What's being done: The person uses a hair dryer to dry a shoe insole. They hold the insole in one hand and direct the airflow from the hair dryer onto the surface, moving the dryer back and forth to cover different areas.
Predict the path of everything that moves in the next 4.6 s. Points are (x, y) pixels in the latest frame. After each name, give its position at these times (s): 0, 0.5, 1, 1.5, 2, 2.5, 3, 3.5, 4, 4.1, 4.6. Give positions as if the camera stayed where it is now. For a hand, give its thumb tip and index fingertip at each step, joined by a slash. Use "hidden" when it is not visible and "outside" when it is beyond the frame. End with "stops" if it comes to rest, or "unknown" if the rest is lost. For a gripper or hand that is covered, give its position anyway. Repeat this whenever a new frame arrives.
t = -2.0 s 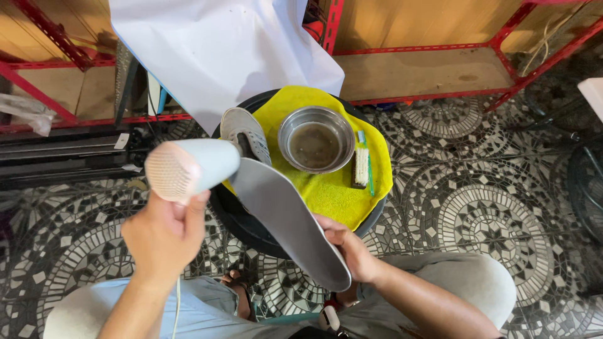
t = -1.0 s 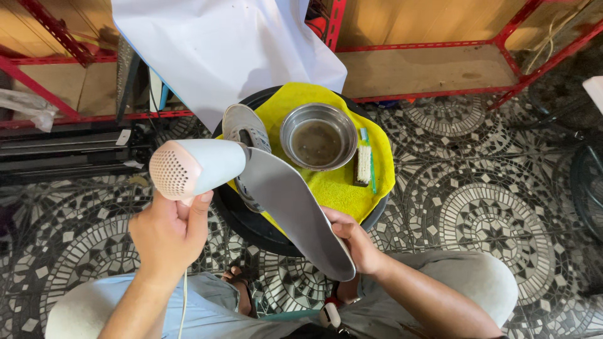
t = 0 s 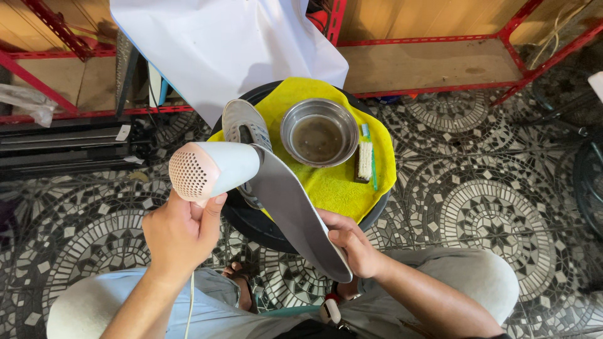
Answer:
white and pink hair dryer: (211, 171) (226, 179) (249, 193) (272, 208) (286, 215) (302, 230) (311, 239) (314, 246) (304, 236) (300, 233) (279, 213)
gray shoe insole: (296, 210) (296, 214) (297, 218) (309, 215) (304, 195) (307, 191) (313, 187) (311, 187) (310, 188) (310, 189) (312, 198)
left hand: (218, 194)/(194, 208) (234, 202)/(207, 215) (251, 216)/(227, 225) (272, 234)/(252, 208) (283, 241)/(267, 212) (297, 255)/(281, 246) (305, 264)/(296, 247) (308, 269)/(299, 259) (293, 255)/(281, 237) (289, 253)/(278, 234) (273, 232)/(255, 217)
right hand: (327, 233)/(299, 205) (326, 234)/(298, 207) (325, 233)/(298, 215) (329, 218)/(301, 214) (334, 210)/(309, 204) (339, 206)/(315, 198) (346, 202)/(319, 193) (342, 203)/(319, 189) (338, 205)/(312, 190) (337, 205)/(312, 189) (335, 210)/(312, 199)

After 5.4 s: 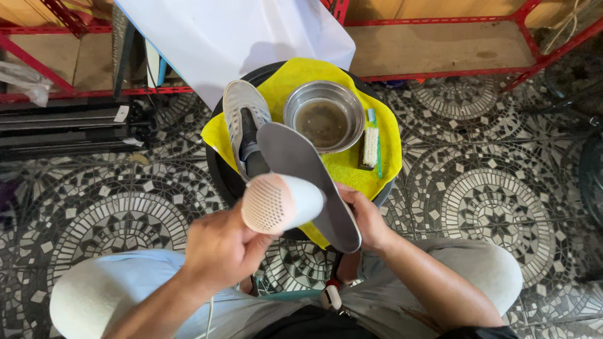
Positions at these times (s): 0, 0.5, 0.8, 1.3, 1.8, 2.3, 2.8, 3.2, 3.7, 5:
white and pink hair dryer: (280, 203) (294, 227) (221, 160) (265, 196) (274, 205) (268, 200) (274, 200) (298, 229) (285, 213) (292, 215)
gray shoe insole: (314, 181) (308, 188) (307, 196) (314, 192) (302, 169) (300, 145) (306, 165) (295, 175) (301, 176) (304, 181)
left hand: (273, 231)/(255, 201) (284, 247)/(275, 228) (227, 186)/(199, 177) (262, 222)/(234, 220) (261, 235)/(235, 231) (255, 229)/(239, 193) (264, 230)/(247, 204) (292, 256)/(281, 221) (279, 241)/(265, 214) (288, 242)/(274, 209)
right hand: (338, 190)/(312, 181) (336, 196)/(309, 187) (333, 199)/(309, 192) (339, 192)/(312, 184) (329, 175)/(303, 166) (325, 148)/(308, 152) (331, 173)/(312, 174) (324, 183)/(299, 179) (330, 183)/(306, 179) (337, 193)/(318, 193)

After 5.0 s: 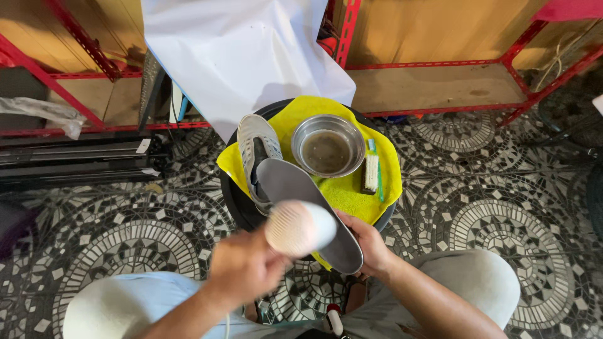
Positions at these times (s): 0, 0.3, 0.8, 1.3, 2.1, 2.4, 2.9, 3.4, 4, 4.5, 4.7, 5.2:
white and pink hair dryer: (298, 229) (239, 181) (232, 174) (261, 199) (234, 178) (302, 250) (314, 265) (311, 261) (295, 233) (294, 234) (251, 192) (254, 193)
gray shoe insole: (309, 202) (308, 215) (307, 219) (312, 220) (311, 220) (305, 212) (308, 210) (308, 211) (305, 207) (302, 212) (307, 226) (308, 225)
left hand: (293, 254)/(281, 224) (243, 206)/(219, 199) (236, 195)/(215, 186) (259, 225)/(232, 239) (236, 202)/(214, 194) (293, 271)/(286, 255) (301, 280)/(296, 254) (299, 278)/(287, 272) (288, 253)/(275, 227) (286, 253)/(271, 239) (255, 215)/(231, 227) (255, 218)/(232, 222)
right hand: (340, 213)/(322, 213) (336, 216)/(309, 216) (336, 221)/(309, 220) (337, 222)/(312, 219) (337, 221)/(312, 220) (335, 220)/(313, 216) (338, 215)/(315, 213) (336, 217)/(315, 212) (335, 216)/(316, 218) (334, 222)/(313, 221) stops

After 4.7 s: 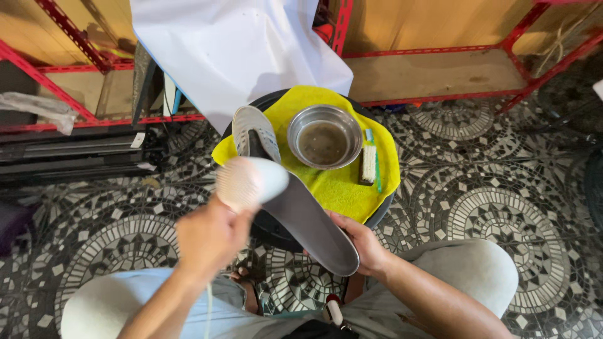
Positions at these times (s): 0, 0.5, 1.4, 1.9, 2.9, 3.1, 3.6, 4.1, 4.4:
white and pink hair dryer: (249, 185) (251, 185) (253, 190) (240, 184) (238, 195) (259, 203) (265, 209) (273, 200) (312, 214)
gray shoe insole: (306, 218) (307, 217) (311, 207) (312, 204) (336, 174) (346, 177) (346, 176) (329, 182) (314, 178)
left hand: (253, 208)/(229, 220) (253, 211)/(230, 215) (251, 217)/(231, 218) (243, 209)/(219, 213) (234, 222)/(222, 230) (251, 232)/(237, 232) (258, 235)/(244, 234) (270, 234)/(281, 221) (296, 261)/(294, 234)
right hand: (333, 214)/(307, 214) (336, 213)/(309, 214) (341, 207)/(313, 208) (342, 205)/(317, 204) (344, 197)/(337, 204) (355, 184)/(345, 205) (355, 188)/(352, 208) (328, 226)/(316, 205) (297, 254)/(296, 228)

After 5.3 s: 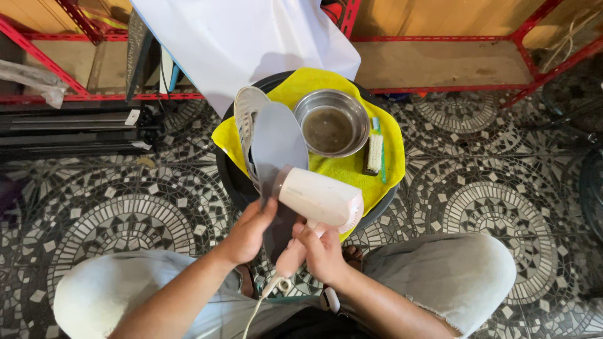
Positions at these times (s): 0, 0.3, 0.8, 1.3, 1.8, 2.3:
white and pink hair dryer: (318, 201) (335, 208) (298, 204) (311, 227) (322, 207) (313, 211)
gray shoe insole: (278, 174) (197, 149) (158, 184) (204, 197) (228, 205) (231, 209)
left hand: (273, 200)/(297, 197) (248, 181)/(255, 163) (203, 190)/(199, 156) (241, 192)/(213, 153) (251, 203)/(236, 172) (262, 210)/(244, 174)
right hand: (298, 227)/(295, 234) (312, 229)/(303, 213) (276, 235)/(270, 212) (302, 275)/(293, 273) (319, 226)/(311, 229) (313, 231)/(305, 243)

